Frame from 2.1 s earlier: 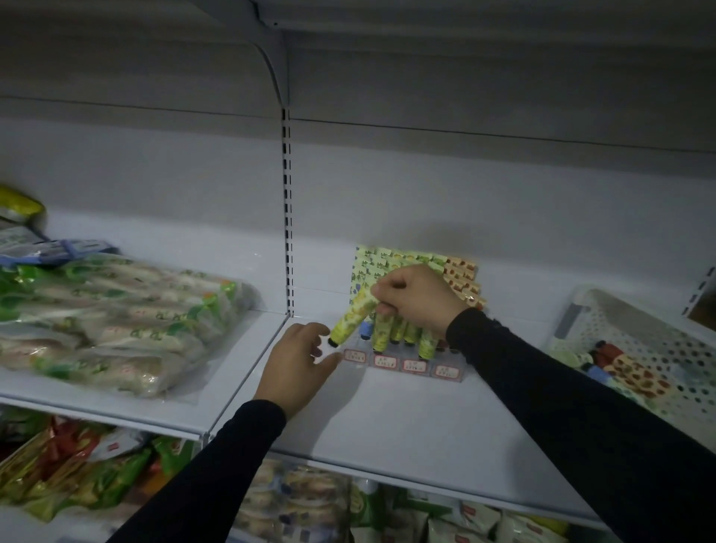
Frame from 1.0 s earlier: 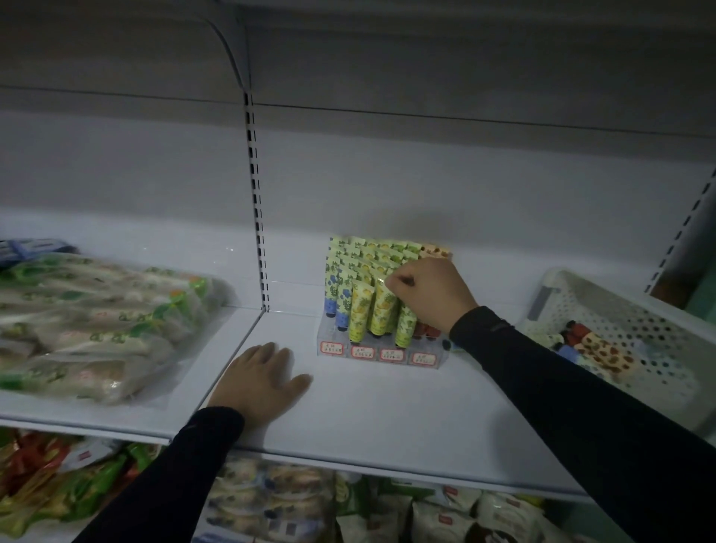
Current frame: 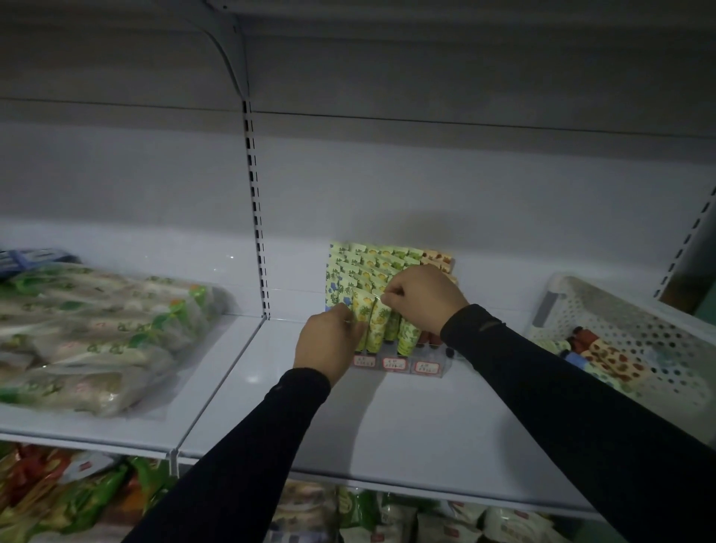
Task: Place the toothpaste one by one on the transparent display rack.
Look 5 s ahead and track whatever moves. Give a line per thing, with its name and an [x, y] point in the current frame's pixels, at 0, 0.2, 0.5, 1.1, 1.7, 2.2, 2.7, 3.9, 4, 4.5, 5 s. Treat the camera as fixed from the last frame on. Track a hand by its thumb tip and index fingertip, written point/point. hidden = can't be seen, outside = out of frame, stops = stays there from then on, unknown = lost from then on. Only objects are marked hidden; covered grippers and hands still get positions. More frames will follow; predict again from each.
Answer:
red and beige patterned tube: [605, 363] [605, 363] [605, 363] [605, 363] [605, 363] [605, 363] [605, 363] [605, 363] [605, 363] [587, 359] [570, 356]
blue and green patterned tube: [452, 353] [452, 353] [452, 353] [452, 353] [452, 353] [452, 353] [452, 353] [452, 353] [452, 353] [511, 359] [512, 370]
left hand: [362, 319]/[349, 324] [361, 318]/[348, 329] [362, 318]/[348, 331] [356, 318]/[343, 331] [359, 321]/[345, 333] [359, 322]/[347, 337] [359, 322]/[347, 336] [524, 374]/[510, 345] [519, 369]/[506, 338] [497, 357]/[492, 347] [506, 372]/[494, 363]
right hand: [384, 291]/[396, 308] [383, 290]/[394, 306] [382, 293]/[403, 309] [372, 293]/[393, 309] [382, 291]/[400, 311] [380, 290]/[406, 308] [388, 282]/[415, 306] [553, 370]/[576, 356] [554, 379]/[574, 358] [575, 361]/[589, 361] [574, 365]/[568, 361]

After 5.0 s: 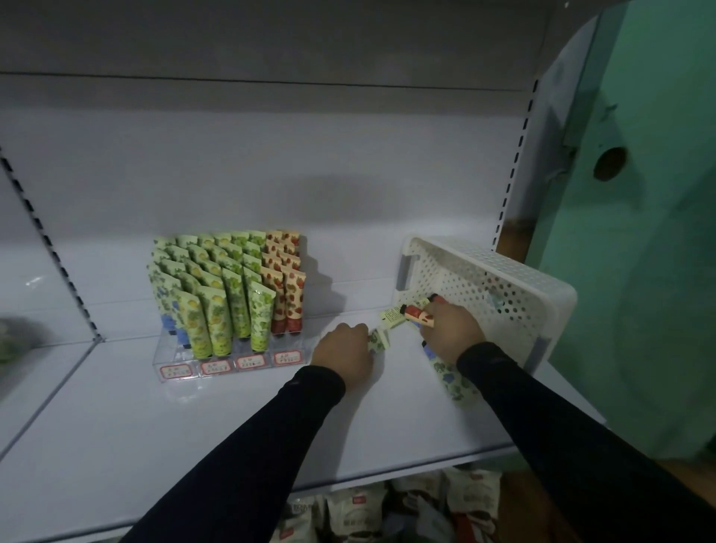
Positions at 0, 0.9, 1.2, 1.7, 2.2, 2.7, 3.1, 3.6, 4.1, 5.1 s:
red and beige patterned tube: [420, 316] [365, 345] [372, 346] [331, 346] [309, 316] [300, 308] [295, 307] [283, 308] [287, 308] [289, 312]
blue and green patterned tube: [394, 317] [362, 363] [338, 377] [264, 406] [203, 267] [232, 252] [238, 250] [229, 260] stops
blue and green patterned tube: [375, 339] [328, 352] [314, 366] [248, 363] hidden hidden hidden hidden hidden hidden
left hand: [370, 343]/[361, 336] [350, 316]/[347, 322] [338, 330]/[336, 340] [296, 368]/[284, 361] [224, 274]/[202, 257] [268, 273]/[215, 238] [275, 265]/[218, 236] [261, 271]/[207, 247] stops
right hand: [430, 322]/[427, 318] [351, 333]/[342, 343] [366, 319]/[356, 338] [338, 322]/[340, 318] [311, 295]/[323, 306] [307, 283]/[306, 286] [302, 286]/[303, 289] [294, 282]/[295, 280] [296, 276]/[300, 280] [290, 284]/[305, 296]

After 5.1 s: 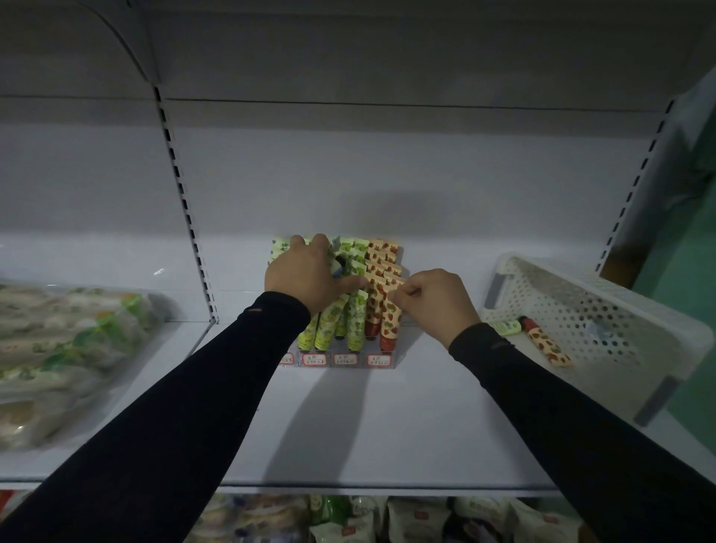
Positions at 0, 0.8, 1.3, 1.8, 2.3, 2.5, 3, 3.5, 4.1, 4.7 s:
blue and green patterned tube: [338, 264] [336, 244] [351, 300] [379, 298] [380, 294] [348, 296] [276, 293] [272, 301] [270, 307] [272, 307]
blue and green patterned tube: hidden [327, 228] [333, 319] [307, 297] [295, 286] [244, 296] [218, 348] stops
left hand: [367, 274]/[322, 250] [353, 248]/[324, 248] [374, 241]/[328, 257] [343, 276]/[320, 280] [311, 284]/[309, 297] [259, 294]/[256, 307] [234, 338]/[230, 354] [233, 345]/[228, 363] stops
right hand: [392, 291]/[403, 304] [402, 267]/[404, 287] [347, 314]/[359, 293] [386, 303]/[385, 286] [395, 267]/[389, 265] [362, 259]/[358, 263] [286, 259]/[291, 277] [275, 266]/[287, 281] [279, 271]/[287, 278] [280, 272]/[289, 273]

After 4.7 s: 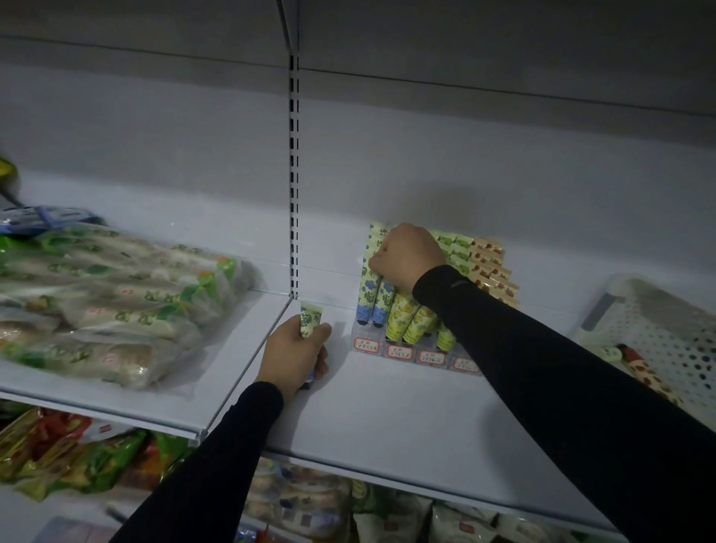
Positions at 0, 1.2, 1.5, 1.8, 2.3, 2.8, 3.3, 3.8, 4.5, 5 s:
blue and green patterned tube: [310, 329] [335, 328] [346, 325] [376, 296] [372, 299] stops
left hand: [324, 327]/[319, 341] [356, 321]/[351, 318] [367, 317]/[365, 317] [338, 344]/[319, 337] [332, 362]/[311, 361] [332, 363]/[313, 359] [332, 363]/[313, 358] [333, 362]/[314, 357] [334, 363]/[313, 361] [399, 367]/[372, 340]
right hand: [380, 258]/[395, 261] [349, 281]/[353, 292] [366, 282]/[387, 302] [395, 252]/[412, 271] [389, 260]/[402, 282] [380, 268]/[395, 285] [376, 267]/[394, 279] [381, 267]/[395, 278] [376, 242]/[397, 267] [524, 295]/[523, 283]

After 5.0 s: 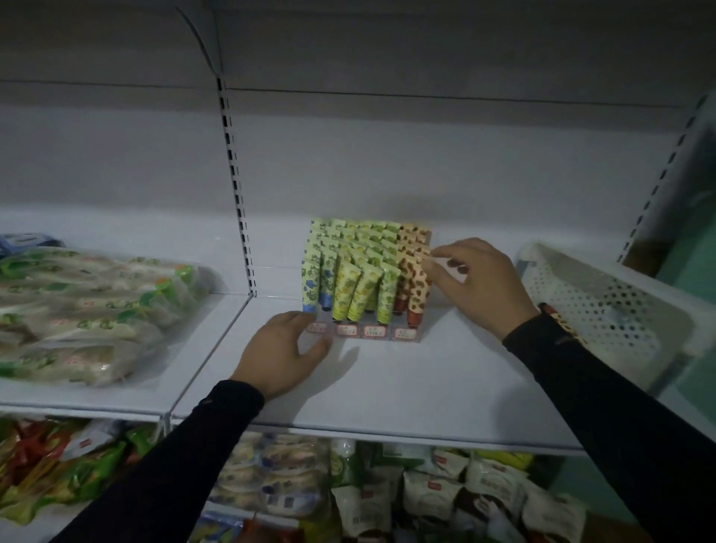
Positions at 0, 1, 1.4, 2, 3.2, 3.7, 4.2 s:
red and beige patterned tube: [560, 321] [560, 321] [549, 309] [511, 327] [455, 371] [430, 333] [436, 289]
blue and green patterned tube: hidden [550, 342] [541, 325] [512, 341] [428, 365] [358, 338] [348, 257]
light green patterned tube: [504, 307] [526, 308] [520, 313] [481, 350] [411, 355] [348, 324] [334, 242]
left hand: [331, 336]/[316, 320] [501, 323]/[502, 304] [494, 332]/[493, 320] [464, 366]/[453, 350] [445, 362]/[441, 340] [373, 353]/[365, 335] [366, 271]/[337, 258]
right hand: [425, 263]/[429, 255] [544, 328]/[554, 344] [546, 323]/[550, 308] [511, 339]/[523, 336] [416, 325]/[409, 345] [416, 329]/[410, 329] [422, 289]/[435, 275]

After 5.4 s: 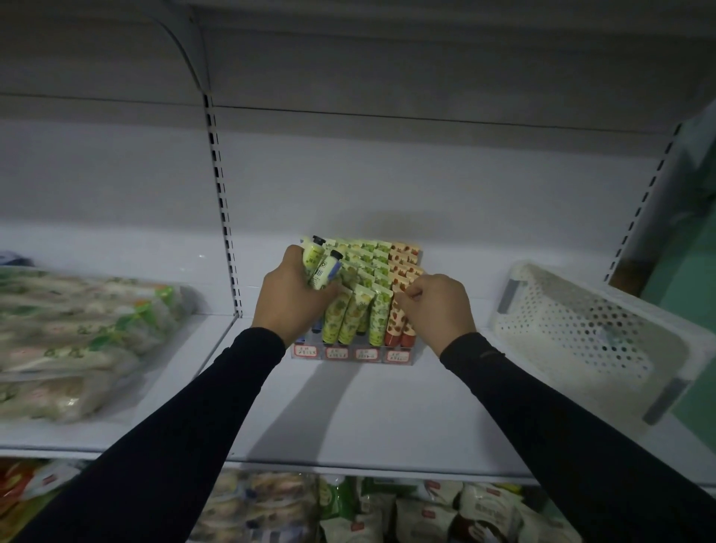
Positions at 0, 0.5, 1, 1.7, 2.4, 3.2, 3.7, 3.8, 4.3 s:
red and beige patterned tube: [397, 316] [396, 317] [397, 318] [389, 335] [389, 335] [389, 335] [389, 335] [389, 335] hidden
blue and green patterned tube: [326, 270] [328, 272] [331, 279] [341, 296] [354, 318] [329, 309] [330, 294] [328, 294] [314, 303]
light green patterned tube: [312, 257] [313, 260] [315, 267] [324, 285] [322, 309] [279, 340] [243, 329] [242, 331] [247, 339]
left hand: [342, 279]/[315, 268] [342, 282]/[317, 271] [349, 288]/[319, 282] [368, 308]/[330, 298] [362, 298]/[357, 301] [306, 320]/[311, 331] [257, 331]/[253, 334] [258, 332]/[250, 337] [261, 341]/[254, 339]
right hand: [401, 289]/[406, 298] [405, 287]/[418, 309] [401, 287]/[417, 304] [406, 270]/[418, 293] [365, 349]/[368, 344] [352, 287]/[352, 292] [346, 259]/[358, 284] [343, 257]/[358, 280] [323, 267]/[335, 289]

